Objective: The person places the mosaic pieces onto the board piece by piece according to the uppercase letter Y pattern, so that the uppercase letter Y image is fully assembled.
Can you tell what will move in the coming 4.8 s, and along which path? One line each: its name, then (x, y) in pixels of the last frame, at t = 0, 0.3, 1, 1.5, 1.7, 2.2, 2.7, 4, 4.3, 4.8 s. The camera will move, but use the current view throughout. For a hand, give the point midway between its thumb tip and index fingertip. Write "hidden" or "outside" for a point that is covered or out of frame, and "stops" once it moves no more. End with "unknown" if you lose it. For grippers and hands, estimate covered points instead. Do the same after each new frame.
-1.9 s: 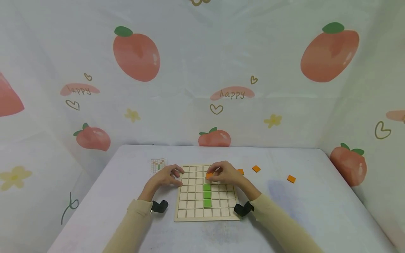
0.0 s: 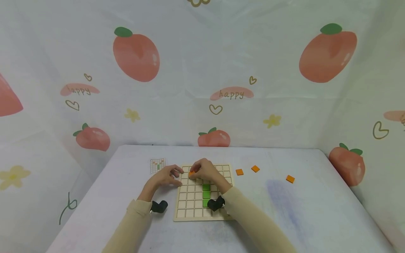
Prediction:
right hand: (187, 176) (187, 176) (188, 176) (196, 172) (203, 172) (222, 170) (234, 170) (236, 174) (234, 173) (229, 172)

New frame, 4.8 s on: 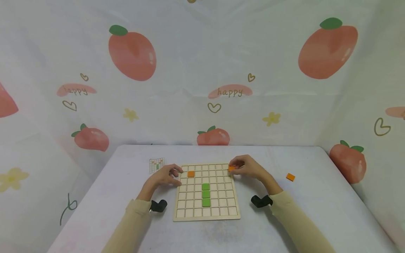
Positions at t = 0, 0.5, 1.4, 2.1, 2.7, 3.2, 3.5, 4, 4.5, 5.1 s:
orange square mosaic tile: (232, 169) (222, 170) (205, 174) (199, 177) stops
right hand: (229, 171) (219, 173) (201, 177) (194, 181) (193, 182) (193, 182) (193, 182) (198, 179) (215, 177) (239, 176)

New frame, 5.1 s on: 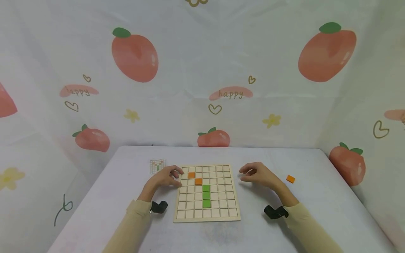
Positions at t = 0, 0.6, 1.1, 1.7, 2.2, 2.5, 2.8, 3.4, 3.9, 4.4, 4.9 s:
orange square mosaic tile: (255, 169) (255, 169) (255, 169) (255, 168) (254, 168) (251, 168) (244, 169) (231, 174) (219, 177) (215, 179) (213, 180)
right hand: (239, 178) (254, 172) (253, 170) (253, 170) (253, 170) (249, 170) (243, 172) (228, 176) (217, 179) (211, 182) (209, 183)

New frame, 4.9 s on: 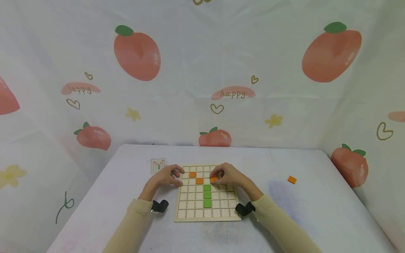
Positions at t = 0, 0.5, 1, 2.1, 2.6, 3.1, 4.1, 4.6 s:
right hand: (210, 182) (210, 182) (210, 182) (212, 181) (226, 180) (252, 179) (279, 177) (290, 179)

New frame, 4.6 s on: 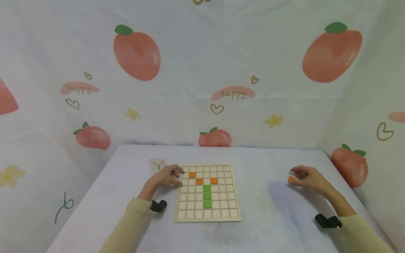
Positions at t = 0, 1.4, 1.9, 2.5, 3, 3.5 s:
orange square mosaic tile: (292, 180) (271, 174) (252, 172) (231, 171) (222, 172) (221, 174)
right hand: (290, 179) (270, 176) (251, 175) (229, 174) (219, 174) (218, 175)

